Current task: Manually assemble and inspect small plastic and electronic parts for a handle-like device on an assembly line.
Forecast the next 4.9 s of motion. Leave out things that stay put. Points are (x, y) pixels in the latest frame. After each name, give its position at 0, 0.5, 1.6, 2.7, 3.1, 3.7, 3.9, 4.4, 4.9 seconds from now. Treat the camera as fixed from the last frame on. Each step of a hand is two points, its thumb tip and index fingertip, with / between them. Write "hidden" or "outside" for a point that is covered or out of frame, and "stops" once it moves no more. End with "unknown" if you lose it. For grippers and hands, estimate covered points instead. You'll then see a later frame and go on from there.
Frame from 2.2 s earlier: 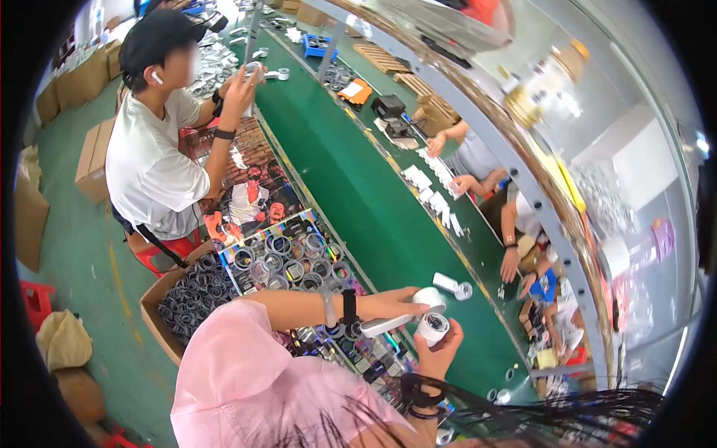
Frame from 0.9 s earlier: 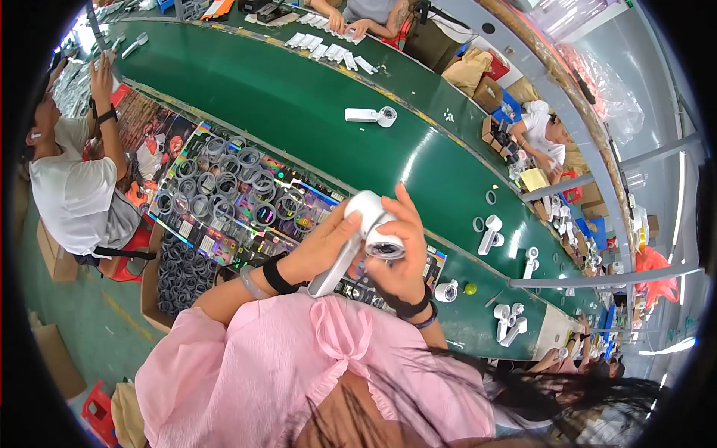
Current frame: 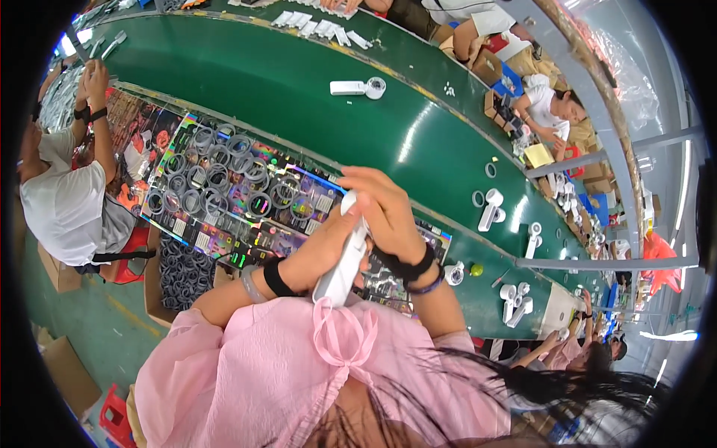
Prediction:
white handheld fan body: (346, 253) (338, 255) (337, 258) (337, 259) (338, 265) (337, 262) (337, 260) (335, 266) (335, 269)
round white fan motor insert: hidden hidden (366, 222) (356, 224) (357, 231) (358, 230) (359, 229) (355, 233) (354, 238)
left hand: (356, 201)/(367, 223) (347, 206)/(361, 237) (349, 212)/(362, 239) (345, 215)/(358, 240) (346, 222)/(360, 248) (348, 218)/(356, 236) (348, 218)/(356, 236) (347, 222)/(359, 245) (346, 229)/(357, 251)
right hand: (362, 196)/(346, 184) (357, 202)/(342, 192) (370, 237)/(359, 203) (364, 239)/(351, 205) (365, 247)/(355, 213) (363, 248)/(345, 214) (361, 247)/(346, 214) (362, 248)/(342, 218) (361, 253)/(344, 222)

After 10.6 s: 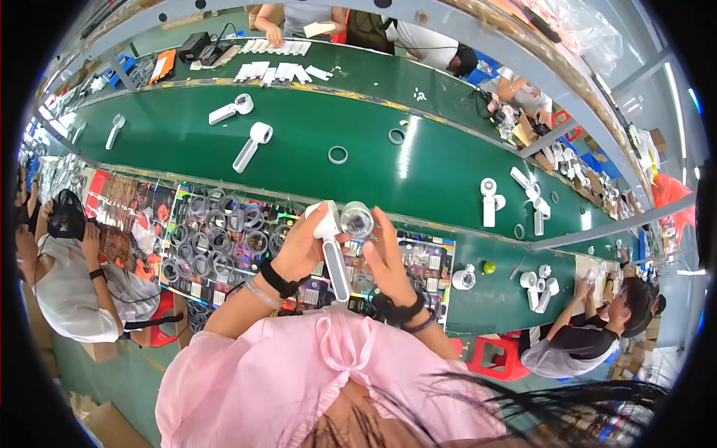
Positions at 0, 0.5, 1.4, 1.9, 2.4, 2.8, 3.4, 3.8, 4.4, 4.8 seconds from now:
white handheld fan body: (333, 249) (331, 287) (337, 304) (335, 293) (296, 189) (266, 147) (248, 150) stops
round white fan motor insert: (357, 220) (337, 261) hidden hidden (296, 169) (262, 135) (240, 133) stops
white handheld fan body: (488, 203) (488, 203) (488, 203) (488, 203) (488, 203) (488, 203) (488, 203) (488, 203) (442, 192) (351, 242)
round white fan motor insert: (500, 203) (500, 203) (500, 203) (500, 203) (500, 203) (500, 203) (500, 203) (500, 203) (460, 192) (386, 233)
gray plastic ring: (337, 155) (337, 155) (337, 155) (337, 155) (337, 155) (337, 155) (272, 215) hidden hidden hidden
gray plastic ring: (395, 137) (395, 137) (395, 137) (395, 137) (395, 137) (395, 137) (258, 185) hidden hidden hidden
left hand: (321, 204)/(339, 207) (318, 240)/(334, 240) (318, 249)/(353, 277) (328, 243)/(354, 271) (305, 194)/(308, 195) (273, 155)/(260, 160) (243, 219)/(244, 208) (247, 247)/(247, 237) (306, 227)/(309, 220) (330, 220)/(334, 220)
right hand: (366, 243)/(377, 211) (348, 253)/(339, 230) (333, 249)/(314, 244) (339, 245)/(333, 232) (359, 170)/(365, 159) (331, 144)/(348, 132) (279, 227)/(273, 211) (345, 210)/(346, 197) (423, 203)/(433, 207) (337, 271)/(345, 246)

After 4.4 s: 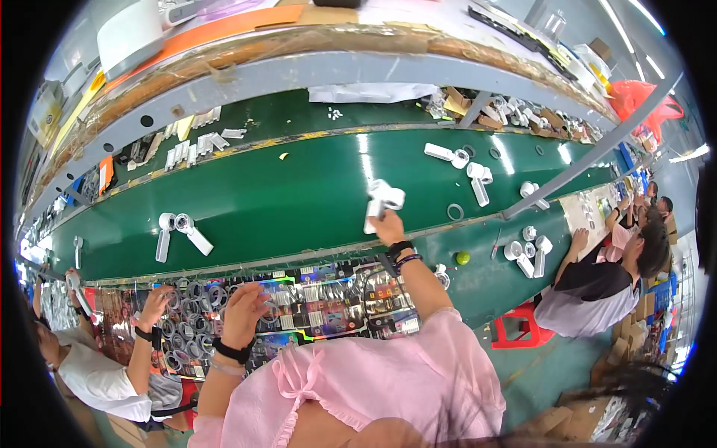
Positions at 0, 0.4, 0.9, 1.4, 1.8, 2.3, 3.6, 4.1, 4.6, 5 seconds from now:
white handheld fan body: (375, 206) (284, 297) (302, 327) (295, 359) (299, 348) (301, 346) (201, 355) (212, 356) (218, 363) (202, 367)
round white fan motor insert: (394, 198) (303, 281) (321, 314) (306, 356) (304, 338) (302, 322) (186, 330) (199, 329) (204, 337) (192, 350)
gray plastic ring: hidden hidden hidden hidden hidden hidden (280, 310) (261, 336) (262, 339) (266, 342)
left hand: (253, 292)/(256, 284) (277, 275)/(284, 273) (283, 285)/(296, 281) (275, 300)/(299, 299) (290, 295)/(316, 314) (296, 301)/(320, 304) (197, 321)/(217, 319) (212, 316)/(239, 312) (221, 322)/(249, 322) (203, 337)/(232, 307)
right hand: (369, 220)/(381, 219) (297, 322)/(294, 297) (324, 291)/(316, 281) (304, 322)/(285, 297) (311, 283)/(294, 286) (306, 283)/(305, 300) (279, 319)/(279, 304) (279, 353)/(268, 325) (277, 356)/(267, 324) (279, 358)/(269, 330)

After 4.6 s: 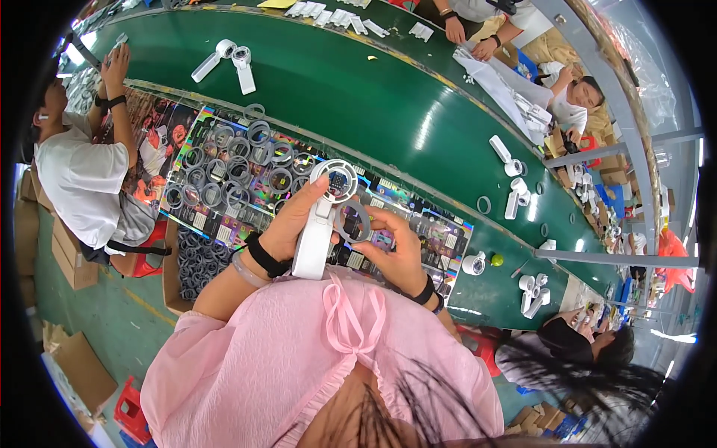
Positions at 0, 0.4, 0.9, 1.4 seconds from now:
white handheld fan body: (319, 222) (323, 220) (321, 219) (341, 214)
round white fan motor insert: (337, 181) (342, 189) (338, 188) (367, 189)
gray plastic ring: (352, 222) (356, 227) (354, 229) (393, 225)
left hand: (323, 178)/(349, 196) (318, 180)/(350, 170) (318, 187)/(350, 165) (360, 199)/(357, 163)
right hand: (355, 248)/(370, 209) (357, 251)/(373, 217) (350, 257)/(367, 201) (381, 258)/(411, 205)

